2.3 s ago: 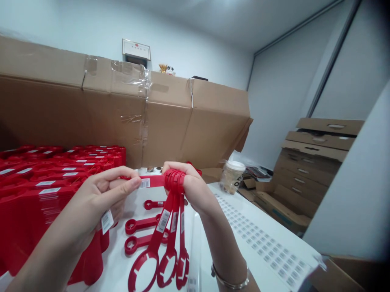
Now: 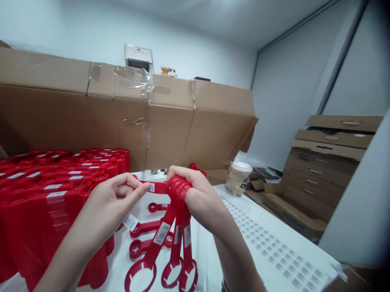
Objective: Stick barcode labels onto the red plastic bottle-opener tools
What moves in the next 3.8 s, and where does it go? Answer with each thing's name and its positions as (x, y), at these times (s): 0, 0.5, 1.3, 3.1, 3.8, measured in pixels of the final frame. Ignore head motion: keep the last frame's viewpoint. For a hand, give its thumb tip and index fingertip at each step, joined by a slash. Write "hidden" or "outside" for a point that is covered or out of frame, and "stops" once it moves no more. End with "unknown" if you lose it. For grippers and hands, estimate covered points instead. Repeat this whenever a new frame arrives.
bunch of red plastic openers: (173, 225) (172, 213) (184, 213) (180, 223) (183, 227)
white barcode label: (151, 187) (153, 187) (162, 181) (173, 228) (174, 237)
white barcode label: (130, 221) (131, 169) (127, 163) (146, 193) (151, 198)
left hand: (152, 182)/(141, 197) (149, 179)/(125, 173) (145, 175)/(135, 173) (139, 202)/(135, 188) (146, 198)/(141, 194)
right hand: (172, 187)/(177, 192) (181, 181)/(184, 189) (187, 180)/(190, 188) (176, 183)/(183, 189) (175, 186)/(183, 192)

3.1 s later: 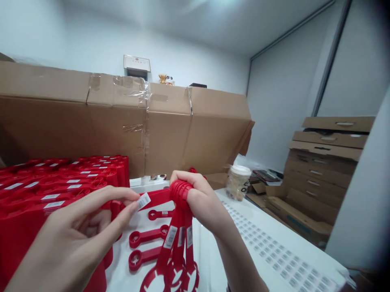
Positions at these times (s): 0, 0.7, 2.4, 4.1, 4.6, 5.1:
bunch of red plastic openers: (178, 231) (180, 236) (194, 213) (189, 195) (175, 211) (171, 231)
white barcode label: (171, 237) (172, 246) (196, 221) (188, 199) (175, 223) (167, 236)
white barcode label: (143, 201) (149, 205) (176, 201) (176, 179) (163, 211) (162, 228)
left hand: (136, 210)/(132, 196) (143, 206)/(138, 202) unknown
right hand: (174, 189)/(180, 195) (172, 193)/(180, 199) (201, 184)/(202, 190) (202, 176)/(202, 179) (184, 188)/(183, 191) (172, 194)/(178, 197)

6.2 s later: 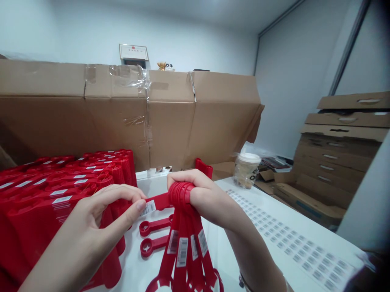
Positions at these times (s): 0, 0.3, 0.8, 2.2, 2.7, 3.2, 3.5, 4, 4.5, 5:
bunch of red plastic openers: (185, 240) (186, 241) (188, 241) (175, 204) (180, 207) (179, 209) (182, 223) (180, 222) (184, 219) (188, 222)
white barcode label: (148, 208) (148, 208) (151, 207) (166, 203) (172, 200) (167, 198) (165, 219) (170, 216) (172, 209) (171, 215)
right hand: (175, 196)/(185, 199) (177, 198)/(185, 200) (176, 198)/(185, 200) (177, 179)/(174, 179) (180, 175)/(176, 173) (179, 174)/(177, 174) (178, 189)/(177, 191) (174, 186)/(170, 186) (179, 182)/(175, 182) (179, 186)/(177, 186)

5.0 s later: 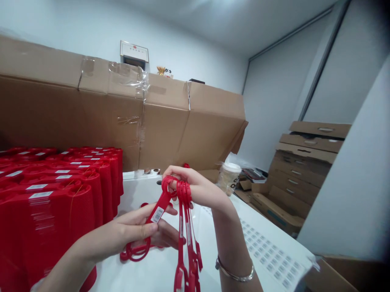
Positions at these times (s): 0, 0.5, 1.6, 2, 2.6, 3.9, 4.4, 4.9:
bunch of red plastic openers: (172, 222) (167, 215) (161, 210) (163, 201) (159, 197) (156, 198) (155, 204) (154, 205)
left hand: (162, 222)/(177, 214) (173, 216)/(178, 206) (170, 196)/(170, 215) (174, 217)/(167, 222) (166, 208)/(155, 223) unknown
right hand: (168, 188)/(166, 187) (168, 182)/(163, 180) (171, 177)/(162, 173) (163, 169)/(175, 173) (157, 168)/(170, 173) (163, 207)/(163, 206) (157, 209)/(157, 205) (151, 216)/(149, 210)

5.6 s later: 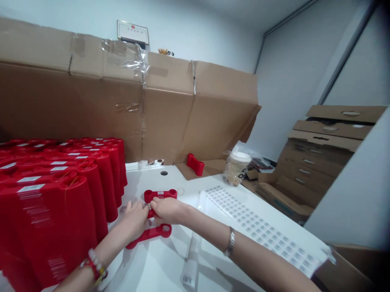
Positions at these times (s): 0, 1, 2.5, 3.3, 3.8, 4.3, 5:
stack of red plastic openers: (152, 213) (213, 280) (190, 233) (189, 240) (190, 242) (183, 239) outside
white barcode label: hidden hidden (182, 240) (179, 239) (180, 239) (178, 237) outside
left hand: (152, 218)/(151, 208) (177, 285)/(192, 277) (183, 227)/(174, 248) (182, 228)/(172, 247) (184, 229)/(171, 248) (165, 224)/(145, 231) outside/(135, 284)
right hand: (154, 220)/(154, 210) (218, 263)/(217, 269) (201, 221)/(204, 240) (198, 223)/(204, 246) (198, 226)/(204, 249) (195, 225)/(199, 245) outside

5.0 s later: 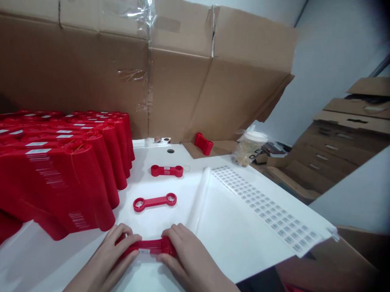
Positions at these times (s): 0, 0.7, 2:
white barcode label: (144, 252) (144, 249) (147, 244)
left hand: (134, 246)/(144, 239) (134, 244)/(140, 253) unknown
right hand: (157, 255)/(163, 247) (155, 249)/(153, 244) (153, 251)/(152, 248)

